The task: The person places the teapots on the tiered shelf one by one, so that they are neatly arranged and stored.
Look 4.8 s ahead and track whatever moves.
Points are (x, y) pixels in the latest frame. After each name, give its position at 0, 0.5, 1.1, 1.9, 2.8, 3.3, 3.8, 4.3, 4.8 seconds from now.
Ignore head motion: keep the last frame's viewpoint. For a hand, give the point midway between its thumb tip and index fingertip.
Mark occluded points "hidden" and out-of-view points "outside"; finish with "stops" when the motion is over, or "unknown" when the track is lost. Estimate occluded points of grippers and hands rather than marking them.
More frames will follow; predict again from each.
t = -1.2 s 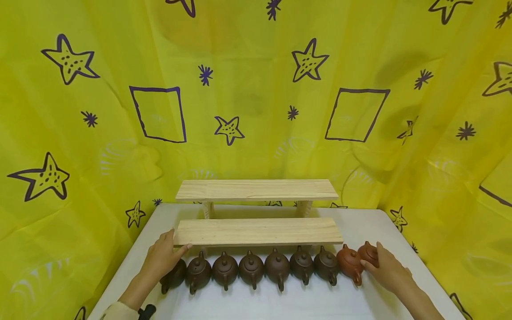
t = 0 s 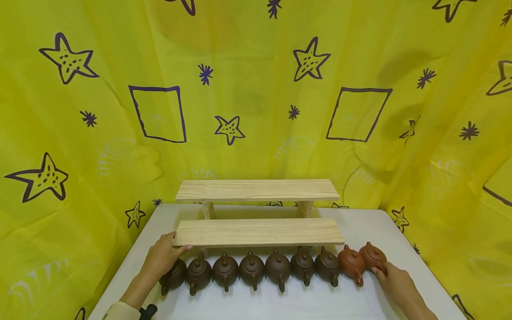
small orange-brown clay teapot: (373, 256) (371, 253) (369, 235) (356, 193) (330, 183) (323, 183) stops
right hand: (384, 274) (382, 271) (383, 254) (368, 210) (340, 195) (332, 194) (331, 194) (332, 199) (355, 227)

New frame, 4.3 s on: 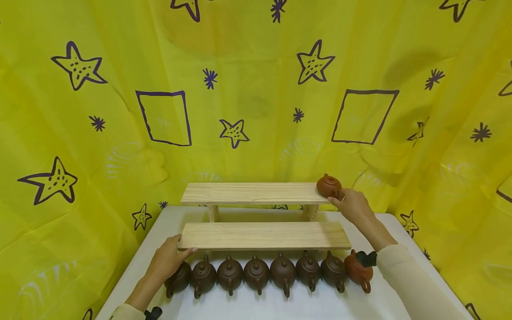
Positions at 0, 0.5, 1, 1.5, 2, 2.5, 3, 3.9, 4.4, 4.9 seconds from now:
round red-orange clay teapot: (358, 269) (358, 269) (358, 269) (358, 267) (359, 267) (359, 267) (360, 268) (369, 257) (368, 239) (352, 224)
right hand: (338, 202) (361, 231) (366, 271) (366, 291) (368, 290) (368, 289) (370, 289) (383, 277) (383, 260) (366, 245)

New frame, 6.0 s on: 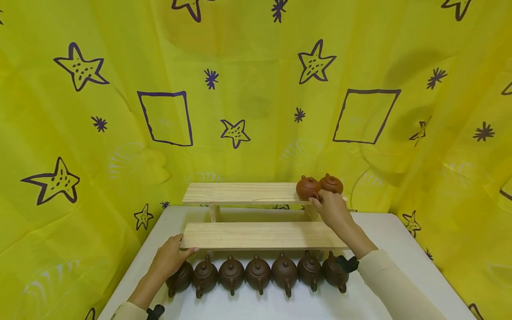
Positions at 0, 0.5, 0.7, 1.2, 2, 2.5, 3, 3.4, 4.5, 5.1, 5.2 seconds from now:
right hand: (320, 204) (317, 199) (316, 198) (316, 199) (341, 220) (357, 245) (346, 279) (344, 289) (343, 288) (345, 293) (346, 294)

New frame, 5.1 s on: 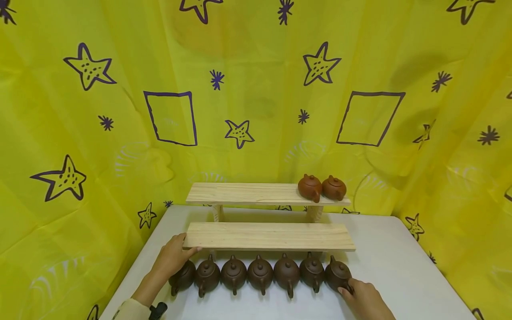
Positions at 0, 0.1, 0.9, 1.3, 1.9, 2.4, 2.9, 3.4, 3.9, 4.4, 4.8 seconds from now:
dark brown clay teapot: (338, 274) (338, 275) (338, 264) (320, 229) (292, 196) (285, 189) stops
right hand: (347, 295) (348, 296) (350, 285) (332, 248) (304, 211) (295, 202) (294, 198) (292, 197) (297, 208) (318, 254) (318, 288)

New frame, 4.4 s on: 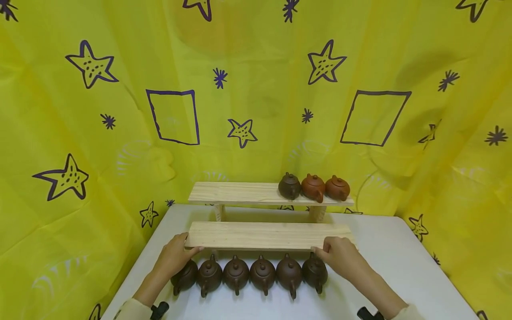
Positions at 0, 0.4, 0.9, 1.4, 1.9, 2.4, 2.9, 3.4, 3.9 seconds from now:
dark brown clay teapot: (314, 271) (314, 271) (315, 271) (315, 273) (315, 275) (318, 276) (309, 257) (282, 222) (266, 200)
right hand: (322, 255) (321, 288) (322, 291) (322, 294) (323, 296) (328, 297) (321, 280) (295, 240) (274, 215)

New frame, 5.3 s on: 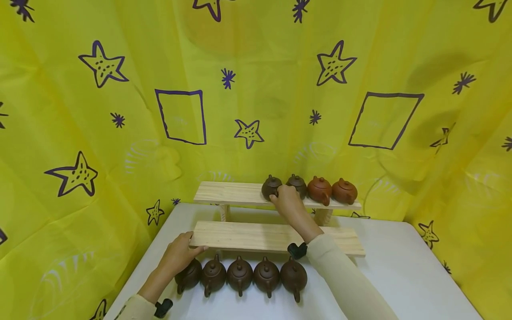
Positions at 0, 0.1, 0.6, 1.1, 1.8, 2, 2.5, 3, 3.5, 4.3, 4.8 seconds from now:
round purple-brown clay teapot: (293, 276) (293, 276) (293, 276) (293, 276) (293, 276) (293, 276) (294, 278) (294, 277) (293, 277) (294, 279) (286, 265)
right hand: (276, 198) (276, 198) (275, 199) (285, 211) (305, 279) (304, 294) (310, 301) (303, 300) (303, 301) (306, 302) (298, 290)

